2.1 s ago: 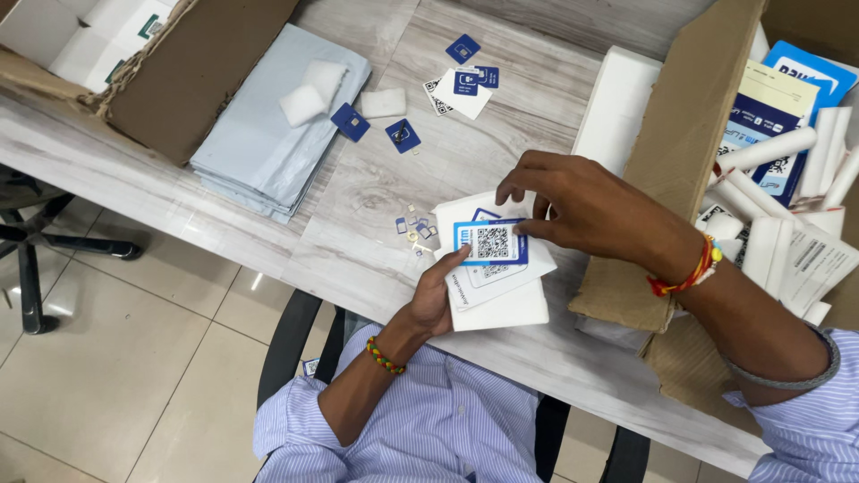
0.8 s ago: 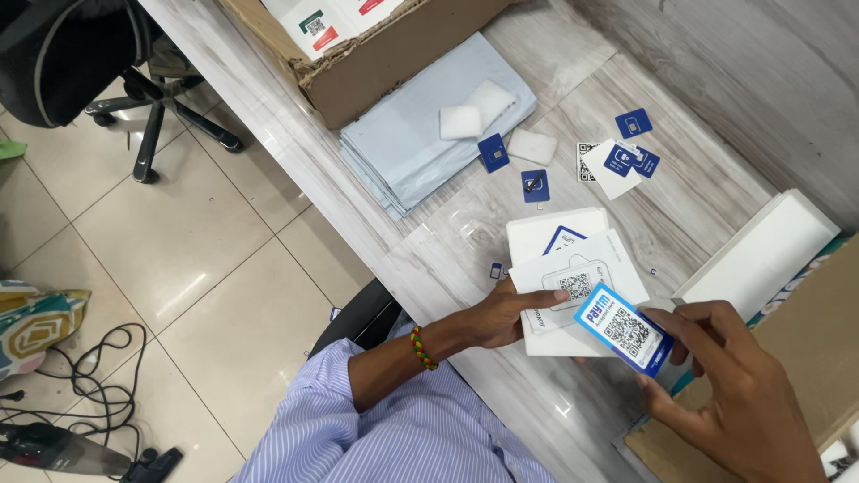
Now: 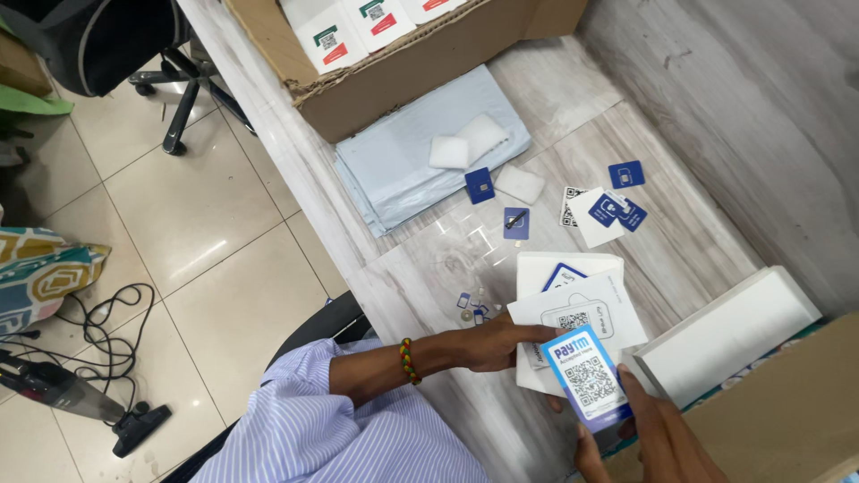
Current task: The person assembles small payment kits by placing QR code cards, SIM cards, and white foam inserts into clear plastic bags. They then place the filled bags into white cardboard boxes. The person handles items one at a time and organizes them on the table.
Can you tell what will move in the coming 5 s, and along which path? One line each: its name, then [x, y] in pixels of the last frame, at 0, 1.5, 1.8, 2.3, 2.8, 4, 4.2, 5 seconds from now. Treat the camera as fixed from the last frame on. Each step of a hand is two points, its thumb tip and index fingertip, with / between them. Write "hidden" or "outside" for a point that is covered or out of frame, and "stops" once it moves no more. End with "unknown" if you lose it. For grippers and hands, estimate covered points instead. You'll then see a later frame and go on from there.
blue Paytm QR card: [587, 380] outside stops
white leaflet with QR code: [577, 319] [514, 354] [509, 360] [588, 431] outside outside stops
blue Paytm QR card: [562, 278] [521, 312] [515, 323] [531, 366] [533, 346] outside outside hidden
white foam pouch: [569, 319] [508, 343] [498, 346] [508, 329] [511, 315] [508, 321] [523, 322] [525, 344]
left hand: [555, 334]/[573, 325] [492, 363]/[524, 341] [480, 352]/[524, 364] [509, 347]/[526, 334] [502, 346]/[525, 315] [519, 349]/[524, 330] [518, 360]/[525, 342] [504, 384]/[526, 345]
right hand: [589, 432]/[629, 373] [520, 411]/[599, 407] [546, 384]/[575, 386] outside outside outside outside outside

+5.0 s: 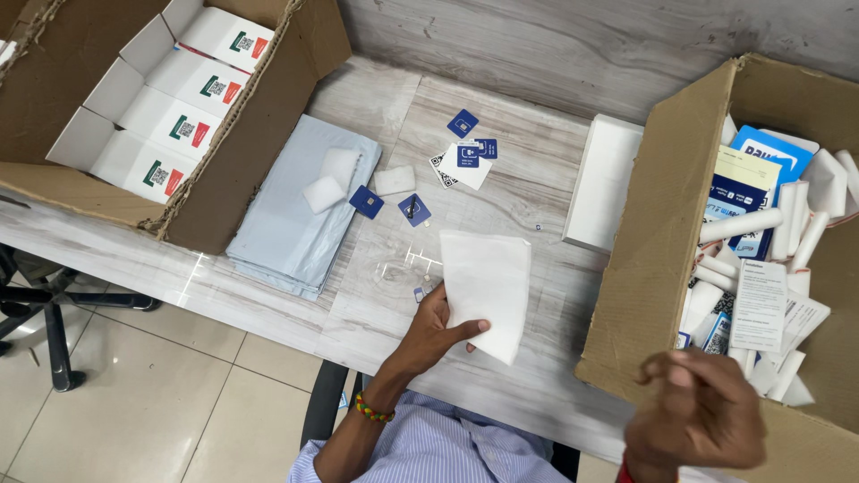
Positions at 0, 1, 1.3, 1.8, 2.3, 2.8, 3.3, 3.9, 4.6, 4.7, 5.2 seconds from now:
white foam pouch: [485, 291] [510, 303] [501, 277] [705, 296] hidden hidden hidden [702, 271] stops
white square card: [466, 168] [466, 168] [466, 168] [466, 168] [466, 168] [466, 168] [466, 168] [466, 168] [450, 169] [449, 173] [452, 189]
blue SIM holder card: [467, 156] [467, 156] [467, 156] [467, 156] [467, 156] [467, 156] [467, 156] [467, 156] [460, 177] [459, 180] [458, 201]
left hand: [485, 324]/[481, 288] [473, 345]/[476, 314] [461, 324]/[463, 302] [433, 293]/[429, 273] [408, 265]/[402, 257] [405, 270]/[399, 265] [399, 268]/[395, 265] stops
right hand: [687, 360]/[686, 353] [520, 315]/[537, 288] [503, 321]/[519, 288] [605, 291]/[655, 259] [585, 295]/[625, 261] [548, 300]/[584, 262] [467, 255]/[496, 218] [473, 251]/[504, 219] [440, 181]/[457, 151] [439, 190]/[458, 158] [440, 208]/[461, 179]

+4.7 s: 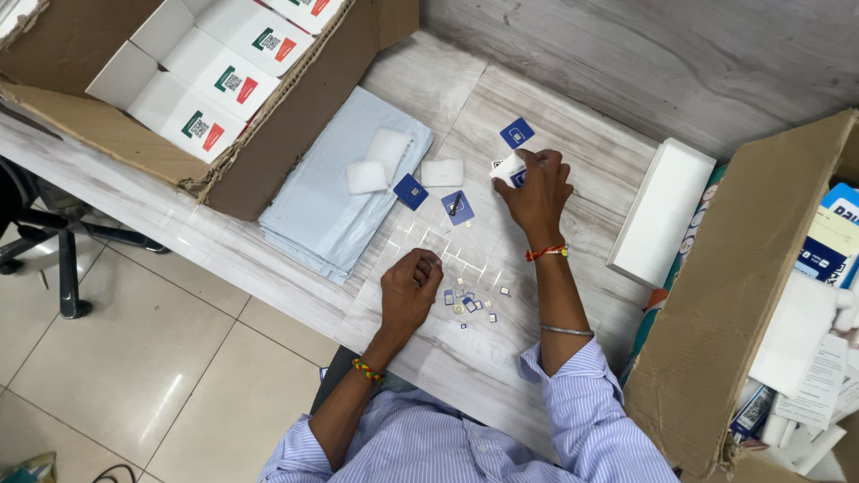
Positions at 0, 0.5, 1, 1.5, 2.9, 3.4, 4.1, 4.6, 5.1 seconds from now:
white square card: [509, 169] [512, 190] [512, 197] [511, 205] [441, 279] [443, 279] [491, 315] [552, 337] hidden
black-and-white QR code card: [497, 165] [504, 181] hidden hidden [414, 272] [418, 270] [455, 291] [481, 313] [479, 293]
blue SIM holder card: [518, 178] [515, 203] [513, 208] [511, 215] [497, 261] [599, 288] [790, 339] stops
left hand: [439, 263]/[438, 261] [441, 264]/[439, 266] [442, 265]/[438, 265] [441, 266]/[440, 265] [442, 270]/[433, 263] [442, 275]/[435, 261] [491, 313]/[477, 290] [503, 325]/[496, 311] [482, 302]/[483, 284]
right hand: [494, 185]/[520, 155] [493, 206]/[522, 179] [492, 211]/[521, 185] [492, 217]/[517, 193] [494, 269]/[498, 250] [787, 400]/[799, 393] [608, 360]/[637, 330] [574, 328]/[582, 309] [809, 400]/[825, 400]

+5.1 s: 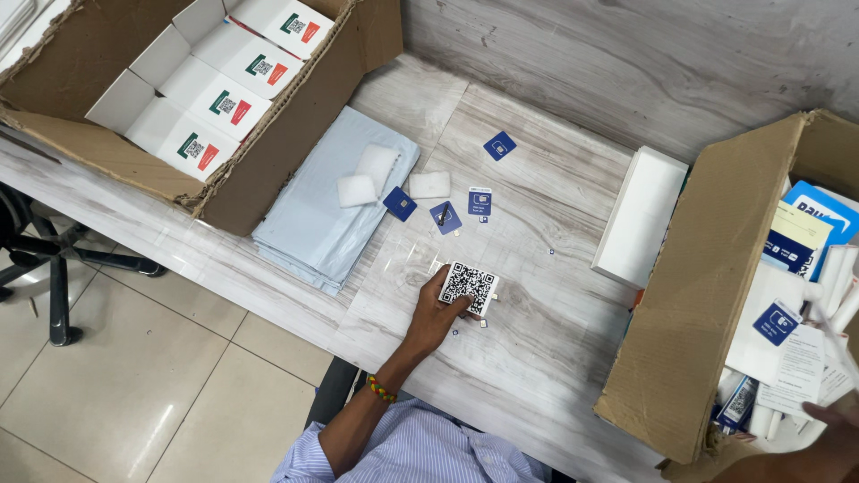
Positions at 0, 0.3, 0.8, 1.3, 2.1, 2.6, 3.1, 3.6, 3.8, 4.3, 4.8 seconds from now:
black-and-white QR code card: [468, 288] [472, 286] [480, 298] [493, 305] [756, 338] stops
blue SIM holder card: [479, 201] [479, 201] [479, 201] [479, 201] [479, 201] [479, 201] [471, 205] [486, 209] [464, 227] [497, 240] [512, 258]
small black strip: [443, 216] [443, 216] [443, 216] [443, 216] [443, 216] [443, 216] [440, 212] [440, 208] [448, 220] [473, 237] [500, 254]
left hand: [471, 295]/[471, 278] [473, 297]/[468, 273] [472, 289]/[477, 274] [477, 296]/[483, 286] [479, 286]/[480, 287] [445, 228]/[427, 200] [439, 223]/[434, 210] [431, 217]/[430, 207] [438, 227]/[439, 215] [449, 235]/[440, 205] [452, 241]/[444, 215]
right hand: [774, 353]/[788, 350] [794, 364]/[806, 360] [620, 348]/[631, 331] [514, 303]/[510, 287] [661, 351]/[663, 339] [480, 226]/[492, 189] [463, 222]/[473, 188] [481, 210]/[478, 196] [472, 220]/[461, 216] [493, 228]/[488, 229] [507, 246]/[504, 246]

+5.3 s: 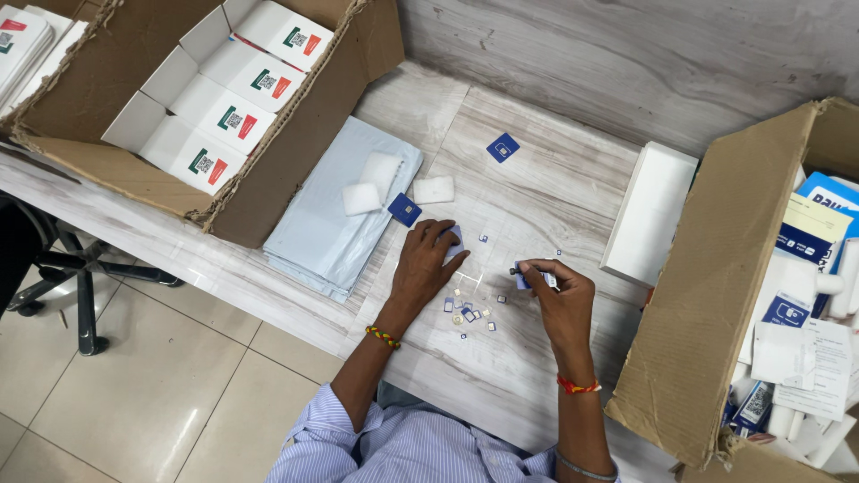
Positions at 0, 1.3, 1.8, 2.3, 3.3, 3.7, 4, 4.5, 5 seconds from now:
blue SIM holder card: [529, 276] [542, 308] [542, 325] [546, 309] outside outside outside outside [768, 415]
blue SIM holder card: [454, 243] [454, 250] [451, 221] [465, 236] [826, 388] [851, 380] [759, 350] [759, 350] hidden
small black strip: [515, 271] [530, 303] [527, 319] [526, 306] hidden hidden [848, 380] hidden hidden
left hand: [466, 253]/[455, 240] [467, 258]/[458, 235] [446, 233]/[445, 215] [458, 241]/[452, 213] [499, 256]/[504, 239] [459, 247]/[457, 239] [445, 249]/[445, 243] [442, 248]/[442, 246] [449, 254]/[445, 245]
right hand: [523, 265]/[520, 264] [539, 297]/[537, 294] [537, 314]/[534, 311] [536, 309]/[554, 292] [826, 424]/[852, 429] outside outside outside [741, 461]/[777, 452]

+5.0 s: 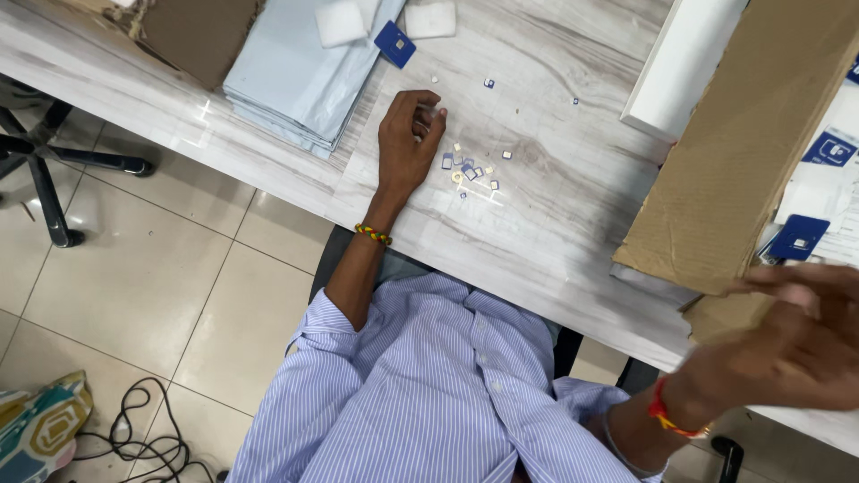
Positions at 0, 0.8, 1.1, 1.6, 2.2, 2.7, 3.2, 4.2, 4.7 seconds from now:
tiny blue-edged SIM pieces: [494, 185] [499, 184] [495, 193] [492, 178] [492, 177] [477, 172] [476, 174] [457, 183] [461, 181]
left hand: [443, 116]/[438, 105] [456, 168]/[453, 147] [453, 161]/[451, 145] [465, 178]/[468, 157] [467, 184]/[465, 168] [460, 165]/[461, 133] [461, 165]/[462, 145] [452, 168]/[448, 159] [447, 165]/[444, 157]
right hand: [758, 293]/[800, 278] [499, 194]/[505, 183] [497, 194]/[502, 190] [493, 181]/[495, 176] [491, 180]/[494, 174] [473, 181]/[480, 153] [474, 182]/[477, 172] [460, 187]/[467, 184] [469, 186]/[472, 182]

